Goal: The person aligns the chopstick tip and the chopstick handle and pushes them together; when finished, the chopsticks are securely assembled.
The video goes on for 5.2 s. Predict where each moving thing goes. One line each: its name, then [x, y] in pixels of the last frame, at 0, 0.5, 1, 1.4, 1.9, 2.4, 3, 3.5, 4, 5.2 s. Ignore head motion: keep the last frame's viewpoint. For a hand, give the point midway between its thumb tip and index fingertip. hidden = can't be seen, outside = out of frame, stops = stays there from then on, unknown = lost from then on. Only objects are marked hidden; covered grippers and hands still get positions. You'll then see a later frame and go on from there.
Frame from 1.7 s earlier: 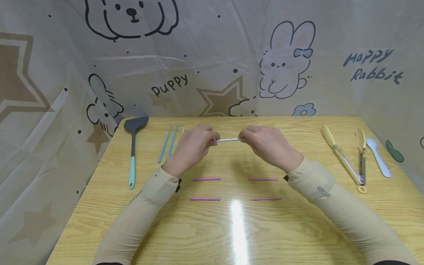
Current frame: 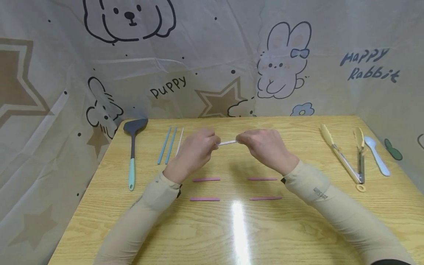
white chopstick handle: [219, 144] [223, 149] [210, 140] [194, 150] [189, 153] [188, 153] [187, 154] [186, 154] [186, 154] hidden
white chopstick tip: [238, 141] [235, 143] [222, 126] [202, 129] [193, 133] [191, 135] stops
pink chopstick handle: [207, 180] [207, 180] [207, 180] [207, 180] [207, 180] [207, 180] [207, 180] [207, 180] [208, 181] [216, 144]
pink chopstick tip: [262, 179] [262, 179] [262, 179] [262, 179] [262, 179] [261, 180] [260, 177] [262, 172] [257, 155] [245, 141]
left hand: [218, 145] [222, 149] [210, 142] [197, 142] [189, 142] [188, 142] [198, 146] [208, 181] [207, 180] [216, 145]
right hand: [238, 142] [236, 143] [238, 143] [249, 167] [259, 180] [257, 179] [257, 176] [258, 170] [255, 156] [243, 142]

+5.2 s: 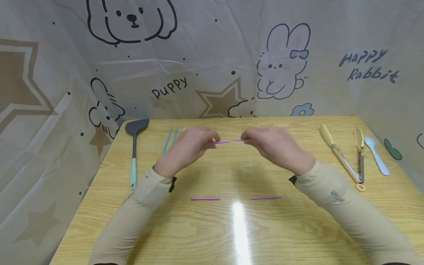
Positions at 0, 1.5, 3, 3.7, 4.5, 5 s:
pink chopstick handle: [216, 143] [217, 145] [217, 145] [223, 152] [219, 144] [197, 151]
pink chopstick tip: [244, 140] [242, 144] [237, 144] [238, 146] [233, 133] [210, 129]
left hand: [217, 144] [217, 146] [217, 145] [228, 151] [219, 144] [204, 140]
right hand: [243, 142] [240, 146] [236, 145] [238, 146] [239, 148] [244, 177]

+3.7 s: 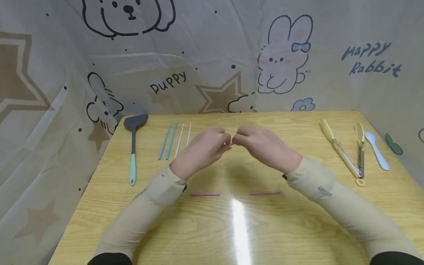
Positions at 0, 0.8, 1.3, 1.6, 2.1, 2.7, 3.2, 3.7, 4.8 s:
pink chopstick handle: [223, 149] [220, 140] [197, 147] [194, 151] [195, 151] [195, 150] [193, 150] [192, 146] [192, 146]
pink chopstick tip: [238, 142] [234, 129] [209, 125] [202, 129] [199, 131] [199, 131] stops
pink chopstick tip: [266, 193] [266, 193] [266, 193] [266, 193] [262, 194] [262, 194] [261, 194] [259, 183] [257, 173]
left hand: [228, 147] [219, 140] [204, 136] [199, 137] [196, 136] [197, 136] [197, 137] [213, 167] [209, 186]
right hand: [238, 142] [239, 144] [244, 173] [251, 190] [255, 193] [257, 193] [256, 192] [256, 183] [254, 172]

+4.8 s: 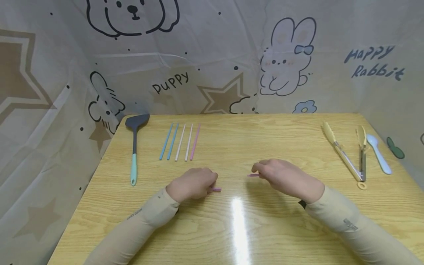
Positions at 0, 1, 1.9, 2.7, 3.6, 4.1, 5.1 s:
pink chopstick handle: [211, 190] [224, 152] [226, 152] stops
pink chopstick tip: [259, 175] [254, 150] [251, 151] [250, 151] [250, 151] [250, 151] [244, 140]
left hand: [210, 187] [225, 154] [228, 154] [230, 154] [229, 153] [230, 153] [228, 156]
right hand: [256, 174] [251, 152] [249, 153] [249, 153] [250, 151] [253, 150] [242, 153]

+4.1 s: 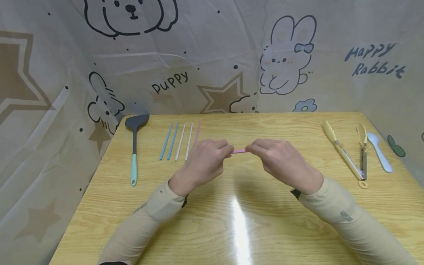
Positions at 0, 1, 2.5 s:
pink chopstick handle: [230, 153] [228, 153] [201, 151]
pink chopstick tip: [250, 151] [244, 139] [205, 131]
left hand: [230, 153] [228, 156] [203, 139]
right hand: [253, 150] [242, 153] [245, 168]

